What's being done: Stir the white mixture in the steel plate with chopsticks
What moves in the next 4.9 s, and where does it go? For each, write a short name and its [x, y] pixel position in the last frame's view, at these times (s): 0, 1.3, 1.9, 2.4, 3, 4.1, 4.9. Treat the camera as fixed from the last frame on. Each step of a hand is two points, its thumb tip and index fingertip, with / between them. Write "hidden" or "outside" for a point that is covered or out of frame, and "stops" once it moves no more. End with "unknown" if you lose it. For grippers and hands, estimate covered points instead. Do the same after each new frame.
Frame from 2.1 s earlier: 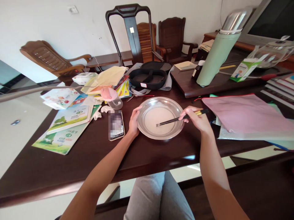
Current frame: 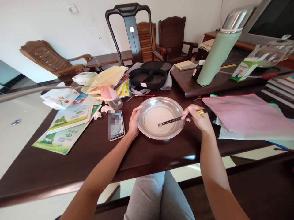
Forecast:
pair of black chopsticks with gold bands: [184, 117] [181, 118] [185, 113] [190, 114] [182, 118] [192, 114] [186, 113]
right hand: [187, 107]/[183, 114] [184, 108]/[181, 117] [187, 105]/[183, 112] [192, 103]/[186, 111] [184, 109]/[181, 116] [194, 102]/[188, 110] [188, 104]/[183, 112]

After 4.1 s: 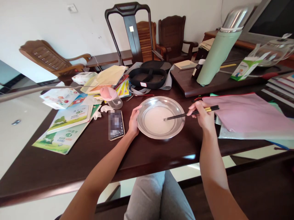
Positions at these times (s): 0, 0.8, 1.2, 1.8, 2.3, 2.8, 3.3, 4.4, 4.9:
pair of black chopsticks with gold bands: [192, 114] [186, 113] [183, 113] [188, 116] [181, 117] [179, 116] [182, 113] [183, 117] [178, 117]
right hand: [194, 101]/[188, 110] [188, 104]/[183, 111] [186, 105]/[182, 112] [190, 105]/[184, 113] [184, 108]/[180, 115] [181, 109]/[178, 115] [184, 106]/[180, 113] [185, 107]/[182, 115] [180, 110]/[178, 117]

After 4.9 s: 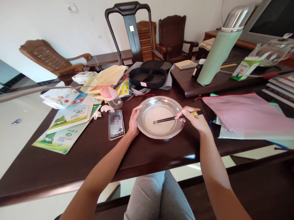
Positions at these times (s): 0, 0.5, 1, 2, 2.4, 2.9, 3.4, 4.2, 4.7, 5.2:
pair of black chopsticks with gold bands: [178, 117] [179, 115] [183, 112] [191, 115] [186, 112] [189, 113] [191, 113] [183, 113] [187, 112] [190, 112]
right hand: [181, 110]/[178, 117] [181, 109]/[178, 116] [185, 105]/[181, 112] [193, 102]/[187, 111] [187, 104]/[182, 111] [190, 103]/[185, 111] [194, 102]/[187, 110] [186, 105]/[181, 112] [189, 104]/[183, 111] [192, 103]/[185, 111]

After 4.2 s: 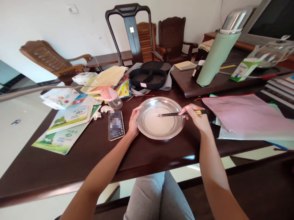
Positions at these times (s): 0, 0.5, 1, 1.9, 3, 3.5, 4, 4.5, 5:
pair of black chopsticks with gold bands: [183, 114] [186, 113] [190, 113] [189, 113] [180, 117] [177, 117] [178, 116] [177, 115] [179, 113]
right hand: [185, 106]/[181, 113] [188, 105]/[183, 112] [191, 104]/[185, 111] [190, 103]/[184, 111] [181, 109]/[178, 116] [179, 110]/[176, 117] [179, 109]/[176, 116] [179, 110]/[176, 116] [181, 108]/[178, 114]

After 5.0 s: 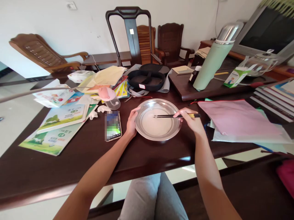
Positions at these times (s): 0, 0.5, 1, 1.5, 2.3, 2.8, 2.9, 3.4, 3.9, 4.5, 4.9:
pair of black chopsticks with gold bands: [177, 116] [182, 114] [187, 116] [188, 117] [184, 115] [187, 117] [180, 119] [177, 118] [177, 117] [187, 117] [183, 115]
right hand: [179, 110]/[175, 116] [184, 107]/[179, 114] [190, 105]/[184, 113] [191, 106]/[185, 114] [186, 107]/[181, 114] [189, 106]/[183, 114] [184, 109]/[179, 116] [179, 111]/[175, 118] [179, 111]/[175, 117] [189, 107]/[183, 114] [186, 107]/[180, 114]

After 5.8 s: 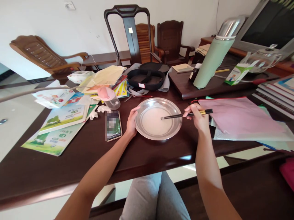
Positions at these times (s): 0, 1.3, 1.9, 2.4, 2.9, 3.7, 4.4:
pair of black chopsticks with gold bands: [187, 115] [187, 116] [180, 119] [176, 119] [176, 118] [184, 118] [174, 118]
right hand: [190, 104]/[184, 112] [190, 104]/[184, 112] [183, 109]/[179, 117] [179, 111]/[176, 118] [180, 109]/[176, 116] [185, 107]/[180, 116] [176, 112]/[173, 119]

